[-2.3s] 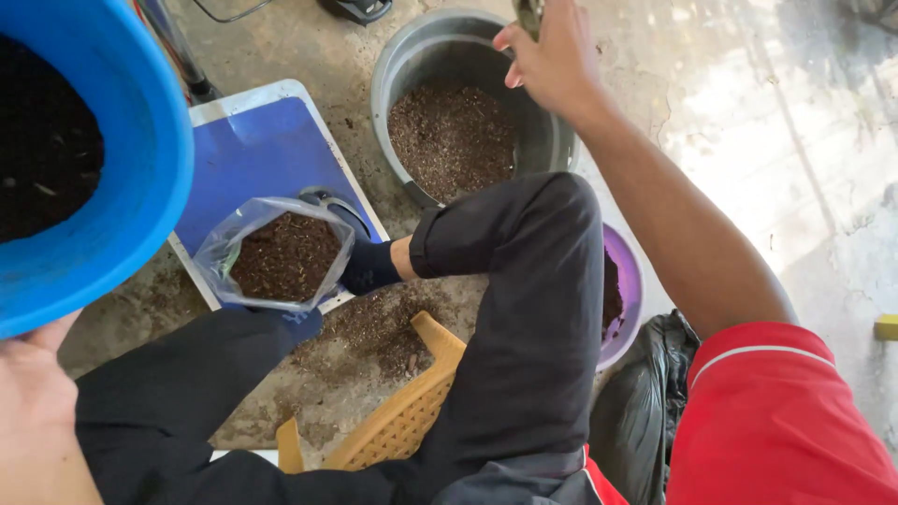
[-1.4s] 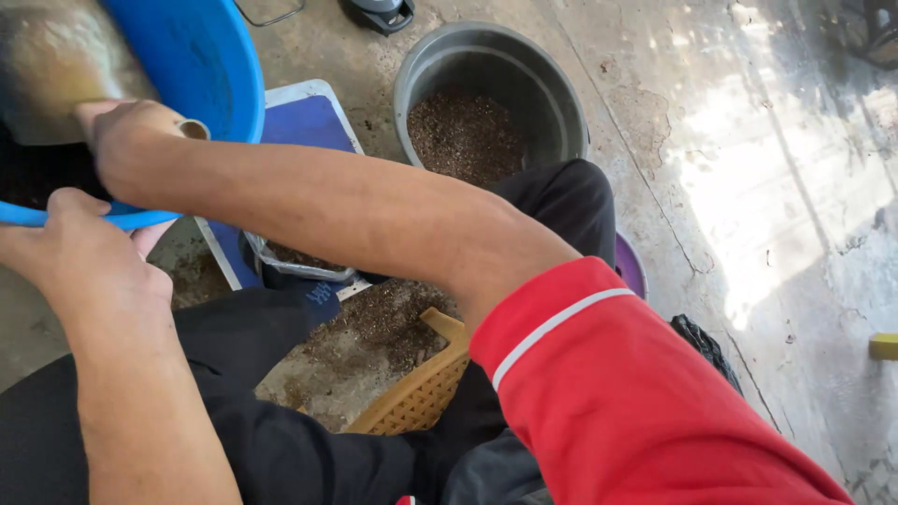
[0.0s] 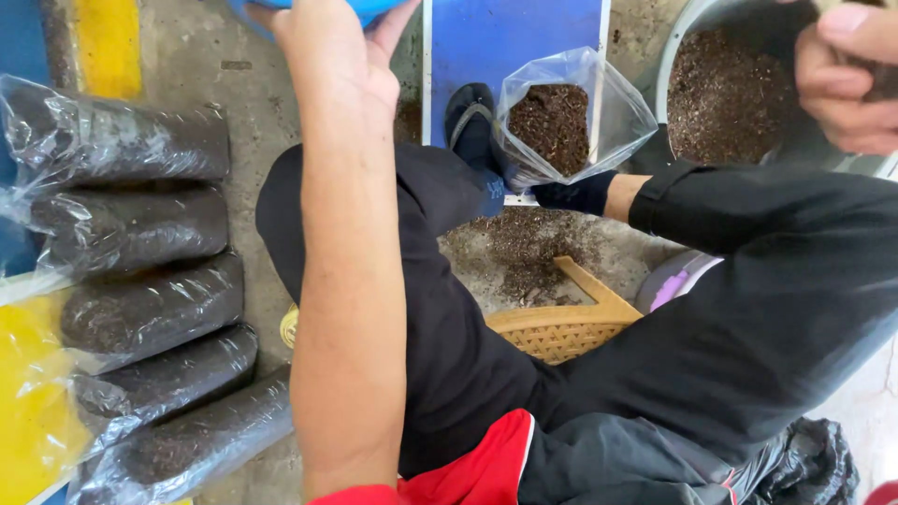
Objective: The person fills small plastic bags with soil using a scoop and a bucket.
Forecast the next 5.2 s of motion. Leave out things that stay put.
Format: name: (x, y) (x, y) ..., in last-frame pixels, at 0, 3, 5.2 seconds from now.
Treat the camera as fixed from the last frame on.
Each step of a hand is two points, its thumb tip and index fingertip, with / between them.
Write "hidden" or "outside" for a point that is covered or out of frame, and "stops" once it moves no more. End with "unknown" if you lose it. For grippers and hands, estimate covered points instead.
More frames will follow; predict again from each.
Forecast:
blue plastic bucket: (362, 8) (264, 5) (254, 13)
stained yellowish scoop with handle: (856, 49) outside (511, 20)
right hand: (858, 33)/(895, 79) (636, 21)/outside (574, 60)/(590, 20)

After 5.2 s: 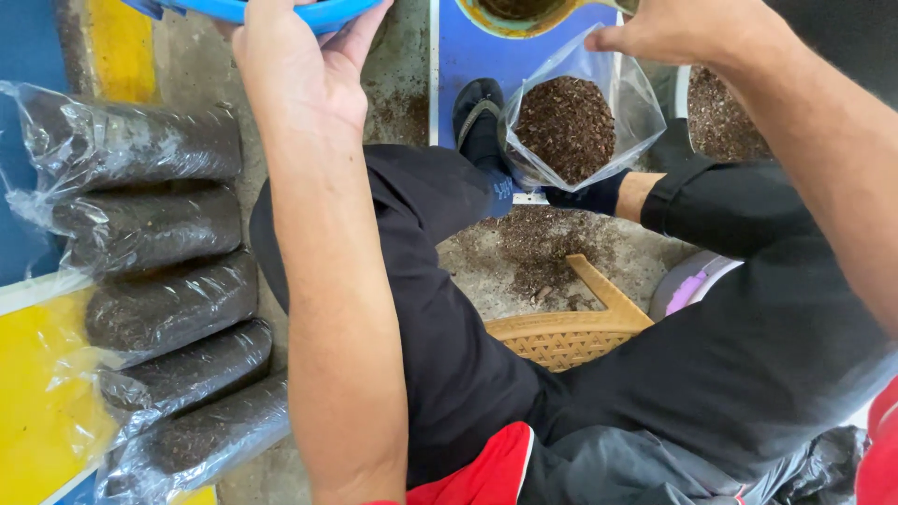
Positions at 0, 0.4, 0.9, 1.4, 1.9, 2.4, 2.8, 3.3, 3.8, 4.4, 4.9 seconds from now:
blue plastic bucket: (246, 10) outside outside outside outside outside outside outside outside outside outside
stained yellowish scoop with handle: (519, 14) (527, 1) outside (586, 63) outside outside outside outside hidden hidden hidden
left hand: outside outside (316, 11)/outside outside outside outside outside outside outside (471, 8)/(467, 22) (468, 28)/(469, 50)
right hand: (585, 56)/(604, 14) (596, 35)/outside outside (674, 145)/(668, 115) (764, 74)/(777, 3) outside outside outside outside outside (721, 0)/(709, 17)

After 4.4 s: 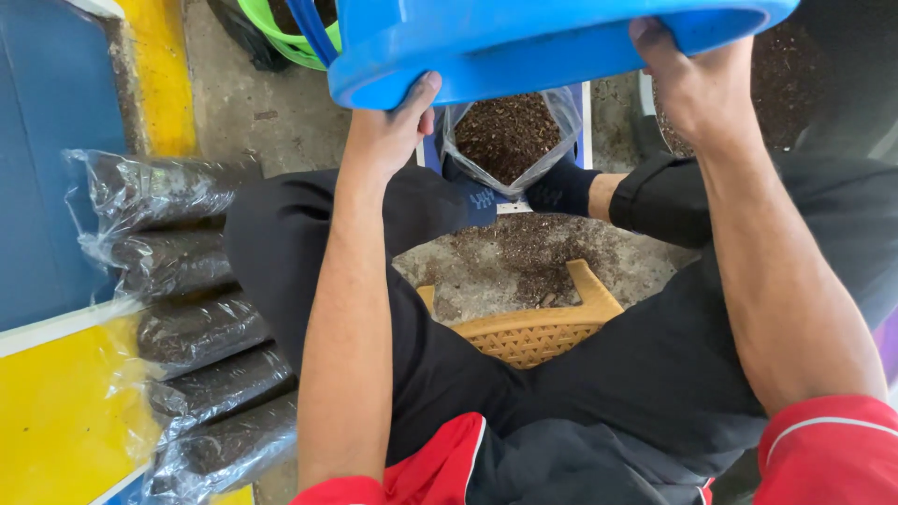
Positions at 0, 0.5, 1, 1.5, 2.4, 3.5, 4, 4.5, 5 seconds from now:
blue plastic bucket: (554, 39) (572, 48) (563, 70) (560, 82) (583, 71) (582, 81) (589, 95) (583, 93) (582, 80)
left hand: (434, 80)/(434, 90) (440, 93)/(444, 110) (432, 111)/(435, 106) (429, 107)/(431, 96) (424, 103)/(431, 95) (425, 102)/(433, 93) (416, 94)/(427, 89) (433, 102)/(441, 99) (419, 91)/(429, 86)
right hand: (646, 33)/(656, 24) (658, 41)/(652, 56) (641, 65)/(641, 58) (649, 70)/(647, 48) (726, 54)/(686, 30) (720, 81)/(685, 50) (725, 84)/(692, 52) (723, 84)/(686, 48) (719, 72)/(684, 45)

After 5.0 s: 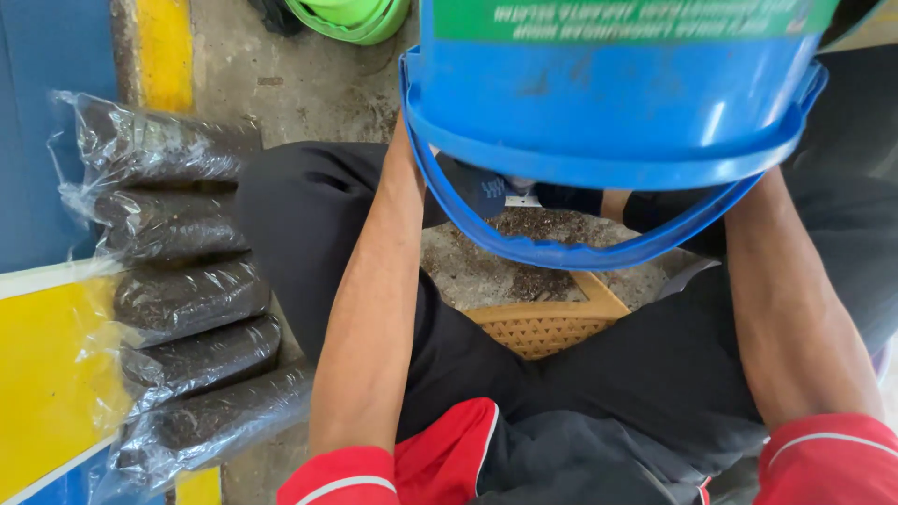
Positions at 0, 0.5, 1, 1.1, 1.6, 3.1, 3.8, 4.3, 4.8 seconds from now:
blue plastic bucket: (612, 87) (650, 82) (656, 47) (666, 42) outside hidden (321, 184) stops
stained yellowish scoop with handle: (862, 25) outside outside outside outside hidden (338, 174) stops
left hand: (445, 81)/(456, 77) (461, 39)/outside (485, 66)/(485, 21) (497, 68)/outside (481, 52)/(467, 19) unknown
right hand: (747, 92)/(715, 62) (750, 87)/(717, 61) (744, 72)/(711, 54) (742, 70)/(708, 55) (670, 69)/(708, 12) (640, 61)/outside (632, 256)/(644, 247) (535, 214)/(541, 221) (538, 218)/(555, 215)

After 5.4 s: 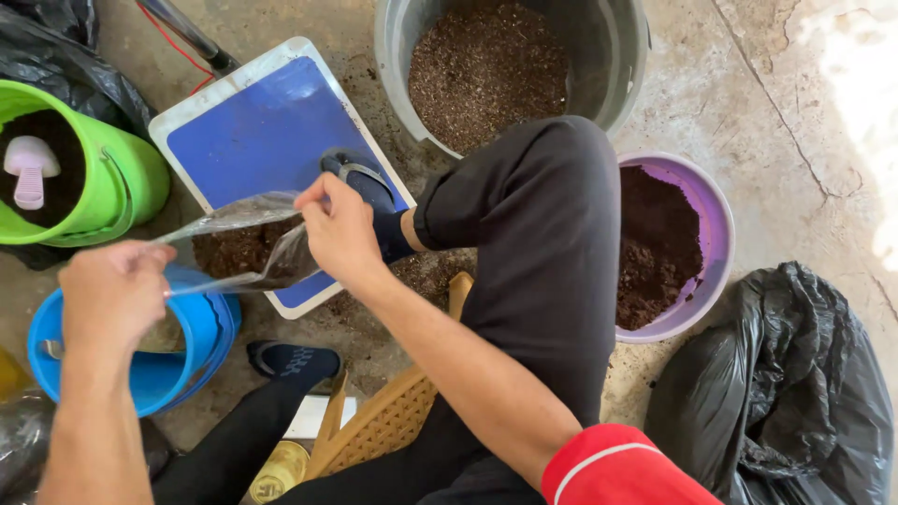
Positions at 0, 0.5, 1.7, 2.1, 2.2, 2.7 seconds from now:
clear plastic bag of soil: (253, 247) (253, 257) (297, 233) (304, 224) (300, 223) (296, 232)
left hand: (159, 251)/(173, 251) (174, 293)/(170, 315) (226, 271)/(243, 282) (226, 268)/(232, 282) (232, 266)/(236, 285) (226, 280)/(236, 294)
right hand: (312, 204)/(306, 203) (299, 188)/(298, 168) (300, 203)/(310, 171) (315, 164)/(326, 160) (306, 160)/(317, 157) (310, 169)/(317, 162)

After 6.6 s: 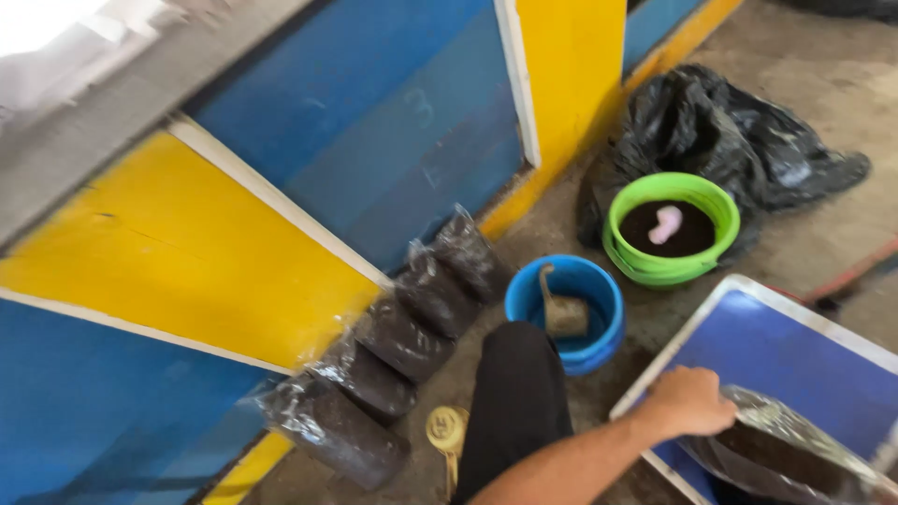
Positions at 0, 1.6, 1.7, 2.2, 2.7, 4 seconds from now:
clear plastic bag of soil: (779, 452) (626, 275) (539, 286) (376, 363) (390, 409) (377, 398)
left hand: (726, 413)/(706, 404) (509, 229)/(527, 267) (436, 243)/(448, 284) (315, 387)/(322, 410) (342, 442)/(353, 457) (322, 418)/(335, 433)

